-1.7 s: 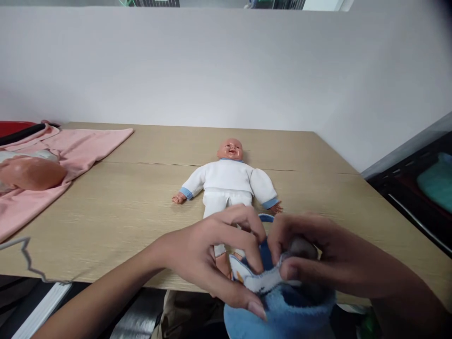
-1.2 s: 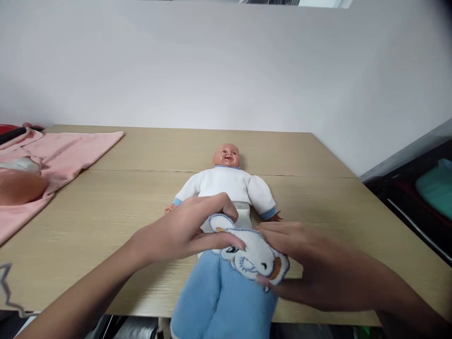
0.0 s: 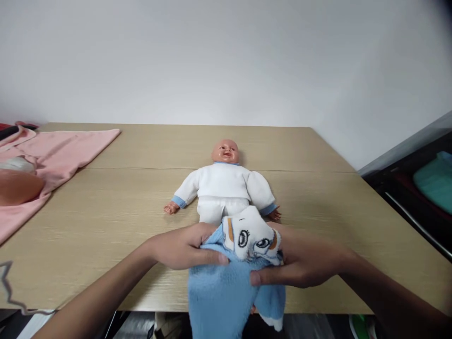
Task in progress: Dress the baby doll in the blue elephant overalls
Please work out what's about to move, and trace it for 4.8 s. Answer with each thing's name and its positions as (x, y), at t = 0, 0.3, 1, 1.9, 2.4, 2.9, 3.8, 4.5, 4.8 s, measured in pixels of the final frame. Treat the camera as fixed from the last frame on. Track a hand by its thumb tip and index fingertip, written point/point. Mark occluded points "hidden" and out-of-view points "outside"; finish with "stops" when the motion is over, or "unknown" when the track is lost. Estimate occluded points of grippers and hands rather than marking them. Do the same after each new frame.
blue elephant overalls: (239, 273) (242, 286) (234, 270) (238, 261) (236, 261) (238, 261) (218, 299) (226, 266) (227, 262)
left hand: (230, 267)/(229, 267) outside/(218, 316) (201, 271)/(227, 257) (222, 259)/(226, 230) (209, 247)/(209, 223) (219, 255)/(221, 236) (193, 298)/(202, 262) (202, 262)/(206, 244) (202, 256)/(201, 251)
right hand: (253, 293)/(232, 263) (256, 310)/(221, 274) (241, 263)/(216, 248) (240, 264)/(234, 257) (259, 258)/(266, 264) (236, 300)/(240, 221) (234, 299)/(221, 258) (233, 266)/(222, 235) (230, 257)/(223, 242)

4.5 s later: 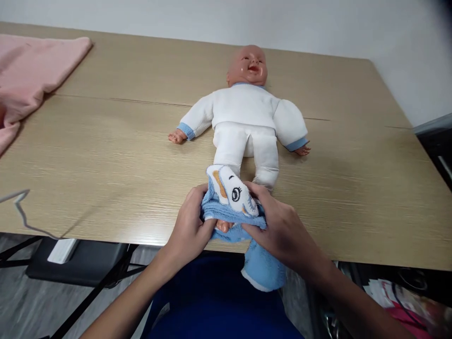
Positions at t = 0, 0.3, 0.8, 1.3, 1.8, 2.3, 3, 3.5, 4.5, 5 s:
blue elephant overalls: (240, 217) (243, 213) (249, 194) (254, 206) (273, 217) (283, 212) (278, 219) (278, 200) (289, 199) (282, 209)
left hand: (212, 210)/(218, 194) (213, 205)/(213, 200) (225, 208)/(212, 201) (215, 191)/(224, 174) (277, 214)/(279, 181) (277, 207)/(276, 190) (295, 203)/(284, 196) (291, 221)/(273, 220) (278, 208)/(280, 199) (267, 210)/(267, 199)
right hand: (247, 217)/(238, 185) (246, 208)/(241, 192) (248, 200)/(246, 177) (274, 212)/(273, 201) (280, 207)/(274, 198) (316, 201)/(306, 199) (312, 208)/(282, 183) (301, 207)/(281, 199) (280, 211)/(279, 186) (288, 214)/(283, 211)

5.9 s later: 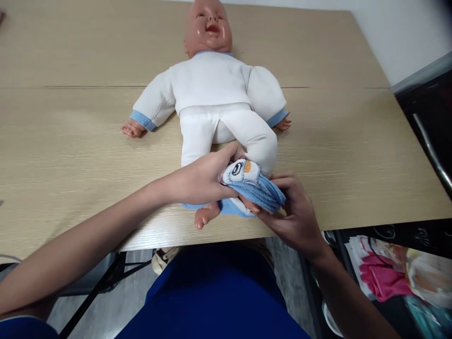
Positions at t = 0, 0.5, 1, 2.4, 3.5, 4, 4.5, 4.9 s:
blue elephant overalls: (251, 188) (245, 183) (241, 177) (220, 160) (215, 137) (216, 144) (220, 153) (221, 157)
baby doll in white top: (215, 106) (215, 106) (215, 106) (215, 106) (214, 110) (215, 119) (218, 126) (218, 133)
left hand: (247, 195)/(241, 169) (239, 198)/(230, 175) (240, 195)/(224, 179) (190, 168)/(178, 164) (179, 88)/(173, 103) (177, 151)/(180, 116) unknown
right hand: (254, 207)/(263, 191) (260, 191)/(261, 172) (260, 187)/(258, 172) (241, 133)/(245, 139) (238, 92)/(247, 101) (251, 149)/(248, 137) (252, 114)/(247, 117) (255, 112)/(258, 128)

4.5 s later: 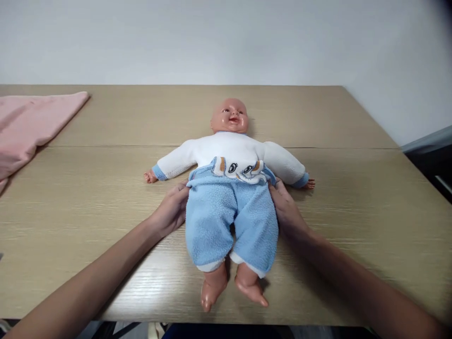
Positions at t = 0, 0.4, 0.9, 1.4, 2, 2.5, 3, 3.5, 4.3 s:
blue elephant overalls: (232, 209) (234, 219) (230, 214) (233, 202) (231, 201) (231, 200) (227, 199) (208, 200) (213, 195)
baby doll in white top: (231, 184) (232, 195) (230, 193) (231, 183) (230, 180) (230, 181) (224, 179) stops
right hand: (263, 179)/(258, 177) (265, 179)/(269, 190) (259, 176)/(262, 182) (255, 158)/(259, 164) (255, 166)/(260, 177) (268, 162)/(268, 168) (230, 140)/(230, 140) (181, 160)/(171, 151) (195, 153)/(186, 152)

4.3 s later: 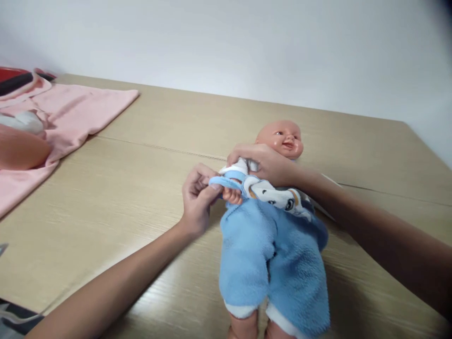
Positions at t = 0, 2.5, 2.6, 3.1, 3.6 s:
baby doll in white top: (274, 213) (272, 209) (272, 209) (264, 211) (273, 211)
left hand: (224, 178)/(212, 186) (244, 169)/(240, 172) (243, 169)/(240, 163) (320, 202)/(313, 193) (346, 216)/(332, 208)
right hand: (241, 175)/(232, 171) (319, 197)/(317, 201) (324, 202)/(321, 203) (349, 229)/(355, 204) (370, 206)/(391, 192)

